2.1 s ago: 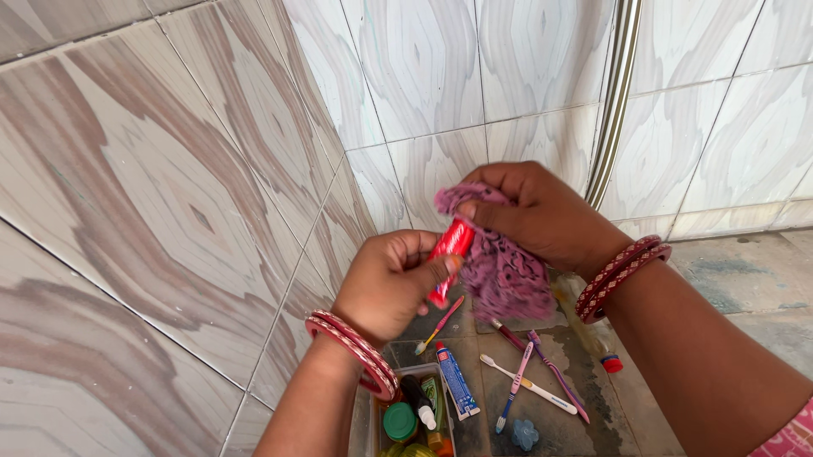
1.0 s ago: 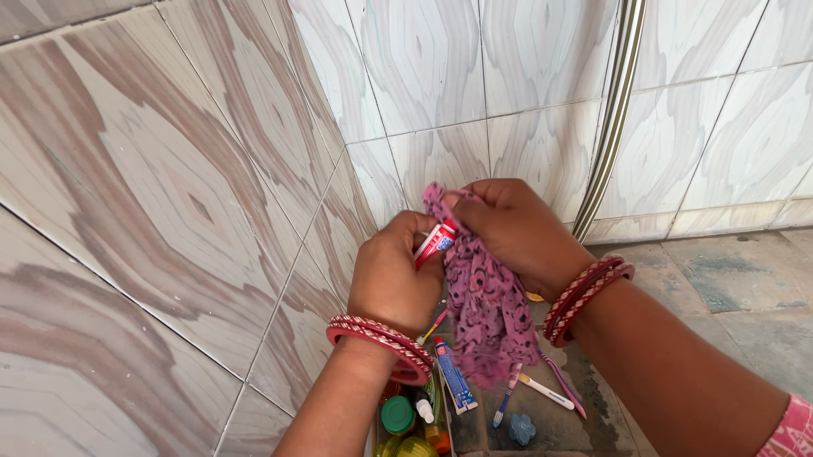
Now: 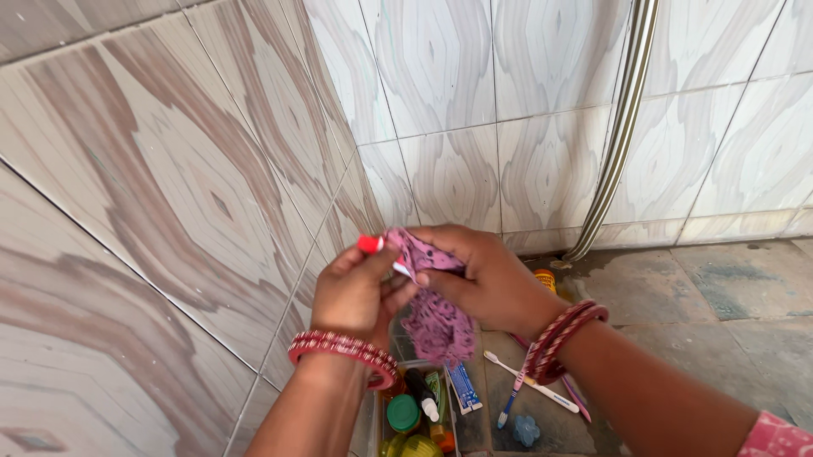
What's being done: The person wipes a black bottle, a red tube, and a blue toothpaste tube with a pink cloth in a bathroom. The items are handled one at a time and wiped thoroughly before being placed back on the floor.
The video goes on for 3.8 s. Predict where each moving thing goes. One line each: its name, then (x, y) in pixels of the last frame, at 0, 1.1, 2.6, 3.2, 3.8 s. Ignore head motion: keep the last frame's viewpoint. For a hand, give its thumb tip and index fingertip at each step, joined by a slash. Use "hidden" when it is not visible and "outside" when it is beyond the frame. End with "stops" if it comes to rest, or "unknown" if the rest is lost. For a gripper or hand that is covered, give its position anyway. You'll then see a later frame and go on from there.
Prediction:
small red toothpaste tube: (399, 258) (433, 315) (423, 312) (422, 345) (438, 353)
pink patterned cloth: (434, 302) (502, 362) (489, 346) (511, 347) (521, 355)
left hand: (394, 243)/(393, 246) (402, 318)/(420, 297) (402, 317)/(403, 299) (404, 330)/(403, 307) (416, 330)/(414, 302)
right hand: (425, 281)/(401, 235) (468, 299)/(450, 289) (462, 279)/(449, 296) (492, 290)/(468, 278) (524, 335)/(507, 307)

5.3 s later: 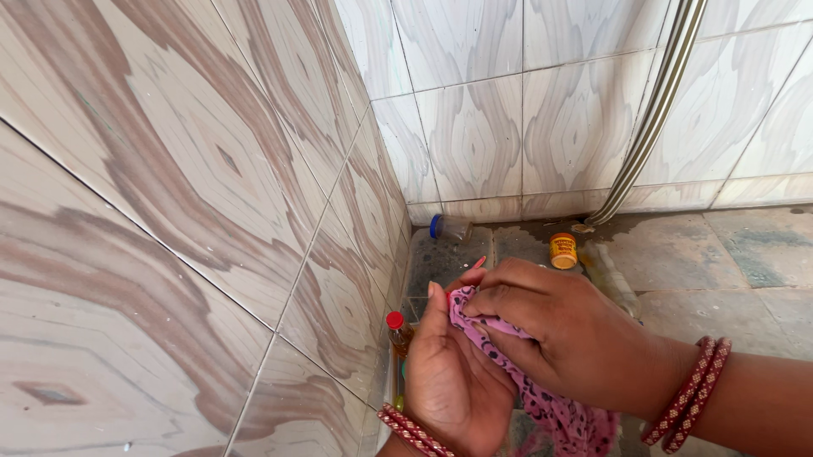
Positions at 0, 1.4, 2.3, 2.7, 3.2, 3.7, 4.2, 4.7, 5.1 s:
small red toothpaste tube: hidden hidden (462, 334) (423, 357) (420, 370) hidden hidden hidden hidden
pink patterned cloth: (527, 381) (507, 360) (543, 382) (514, 348) (492, 348) (518, 296) (505, 285) (519, 295) (534, 300)
blue toothpaste tube with red cap: (477, 338) (477, 338) (477, 338) (477, 338) (477, 338) (477, 338) (477, 338) (477, 338) (498, 307)
left hand: (431, 291)/(480, 276) (442, 277)/(494, 257) (444, 270)/(467, 289) (434, 338)/(425, 325) (415, 355)/(413, 340) (470, 319)/(469, 306) (473, 328)/(467, 316) (467, 332)/(465, 330) (492, 326)/(487, 312)
right hand: (489, 338)/(471, 312) (504, 336)/(492, 318) (520, 353)/(505, 337) (512, 320)/(497, 306) (489, 328)/(480, 317) (527, 273)/(518, 264) (522, 269)/(510, 263) (532, 281)/(519, 276) (545, 286)/(532, 277)

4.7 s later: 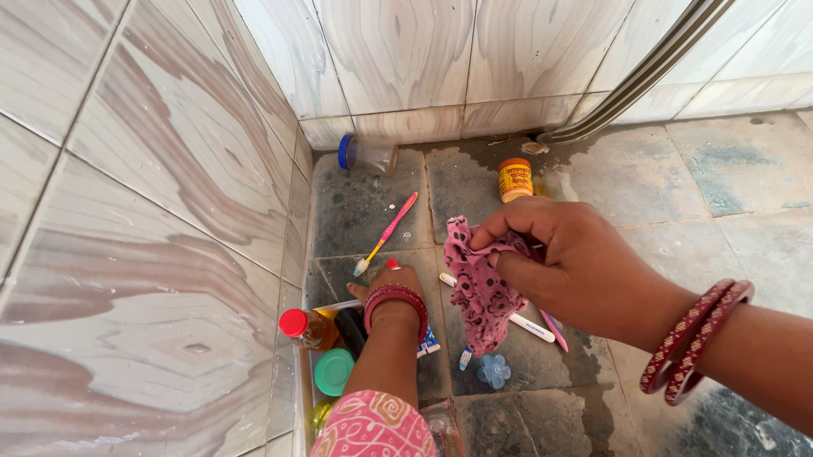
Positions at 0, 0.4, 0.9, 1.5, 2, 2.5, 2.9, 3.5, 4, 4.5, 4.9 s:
pink patterned cloth: (484, 282) (507, 286) (535, 300) (585, 274) (641, 70) hidden hidden hidden hidden hidden hidden
blue toothpaste tube with red cap: (426, 335) (448, 284) (452, 291) (514, 293) hidden hidden hidden hidden hidden hidden hidden
left hand: (404, 293)/(402, 287) (435, 280)/(428, 261) (436, 295)/(427, 286) (460, 282)/(468, 246) outside unknown
right hand: (505, 259)/(483, 249) (523, 264)/(501, 247) (563, 270)/(535, 251) (604, 226)/(581, 203) unknown

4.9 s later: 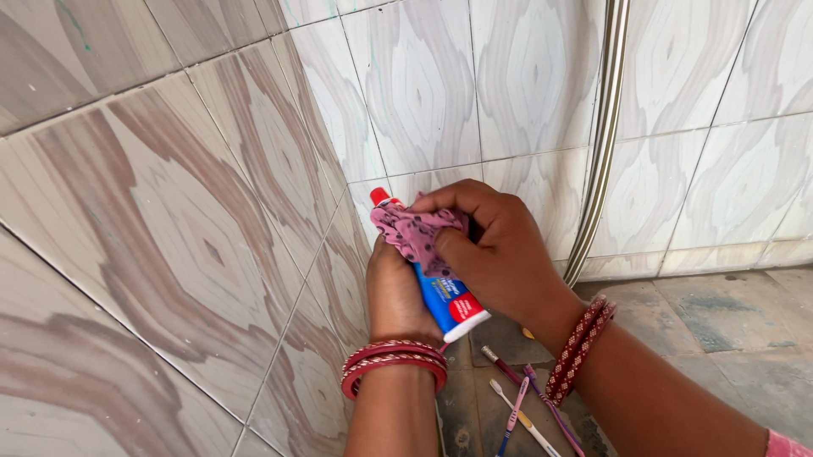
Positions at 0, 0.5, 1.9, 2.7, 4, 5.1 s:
pink patterned cloth: (419, 234) (458, 225) (403, 289) (488, 160) (534, 142) (528, 151)
blue toothpaste tube with red cap: (432, 269) (467, 319) (381, 229) (487, 259) (517, 228) (487, 211)
left hand: (403, 218)/(428, 212) (442, 243)/(469, 233) (342, 197)/(362, 178) (483, 216)/(480, 186) (534, 289)/(518, 199) (505, 231)/(496, 182)
right hand: (449, 229)/(424, 209) (481, 177)/(475, 161) (402, 288)/(406, 266) (490, 160)/(490, 167) (546, 135)/(540, 145) (546, 151)/(532, 158)

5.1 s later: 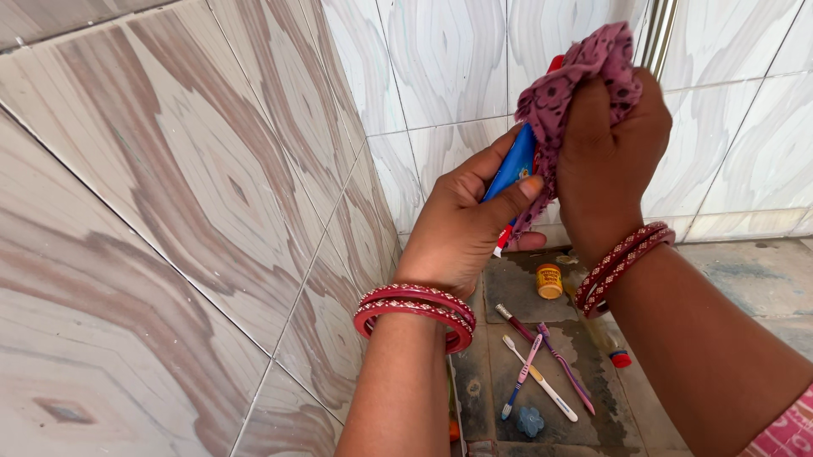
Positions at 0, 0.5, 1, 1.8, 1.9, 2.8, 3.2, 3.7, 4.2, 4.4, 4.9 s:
pink patterned cloth: (572, 95) (499, 155) (488, 184) (479, 183) (453, 207) (521, 140) (455, 207) (605, 113) (520, 132) (489, 153) (474, 156)
blue toothpaste tube with red cap: (521, 159) (485, 145) (479, 134) (464, 147) (449, 149) (501, 152) (454, 142) (539, 168) (484, 137) (465, 140) (474, 171)
left hand: (541, 179)/(532, 129) (479, 174)/(487, 117) (469, 159)/(473, 126) (458, 181)/(465, 124) (436, 169)/(445, 124) (467, 138)/(505, 129) (427, 135)/(454, 118) (520, 189)/(530, 158) (466, 128)/(487, 116) (440, 123)/(487, 128) (444, 143)/(485, 132)
right hand: (592, 96)/(575, 103) (510, 156)/(502, 163) (499, 167)/(489, 171) (482, 190)/(481, 193) (456, 218)/(462, 213) (513, 140)/(519, 143) (448, 208)/(467, 195) (611, 67)/(585, 83) (519, 137)/(505, 123) (486, 158)/(483, 144) (479, 153)/(497, 134)

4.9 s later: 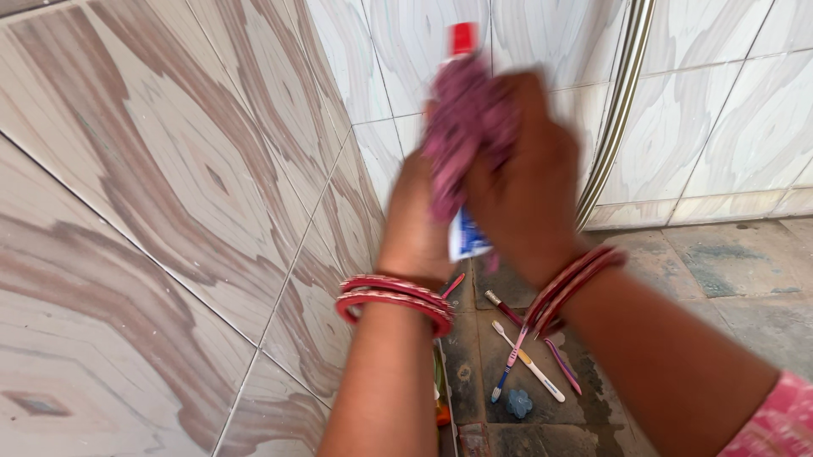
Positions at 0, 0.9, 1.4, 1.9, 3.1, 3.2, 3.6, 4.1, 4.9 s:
pink patterned cloth: (465, 129) (424, 192) (464, 122) (463, 90) (414, 189) (416, 188) (419, 190) (418, 197) (418, 199)
blue toothpaste tube with red cap: (465, 146) (378, 129) (441, 110) (484, 234) (348, 151) (349, 148) (360, 141) (363, 144) (369, 147)
left hand: (433, 116)/(477, 106) (334, 94)/(377, 82) (387, 102)/(471, 75) (388, 118)/(487, 75) (287, 102)/(338, 107) (304, 98)/(343, 112) (340, 97)/(366, 121) (313, 77)/(358, 103) (354, 105)/(368, 105)
right hand: (470, 125)/(488, 105) (421, 197)/(434, 189) (452, 131)/(474, 115) (458, 98)/(478, 89) (409, 207)/(423, 176) (413, 207)/(425, 179) (416, 216)/(432, 164) (409, 222)/(431, 173) (408, 223)/(430, 173)

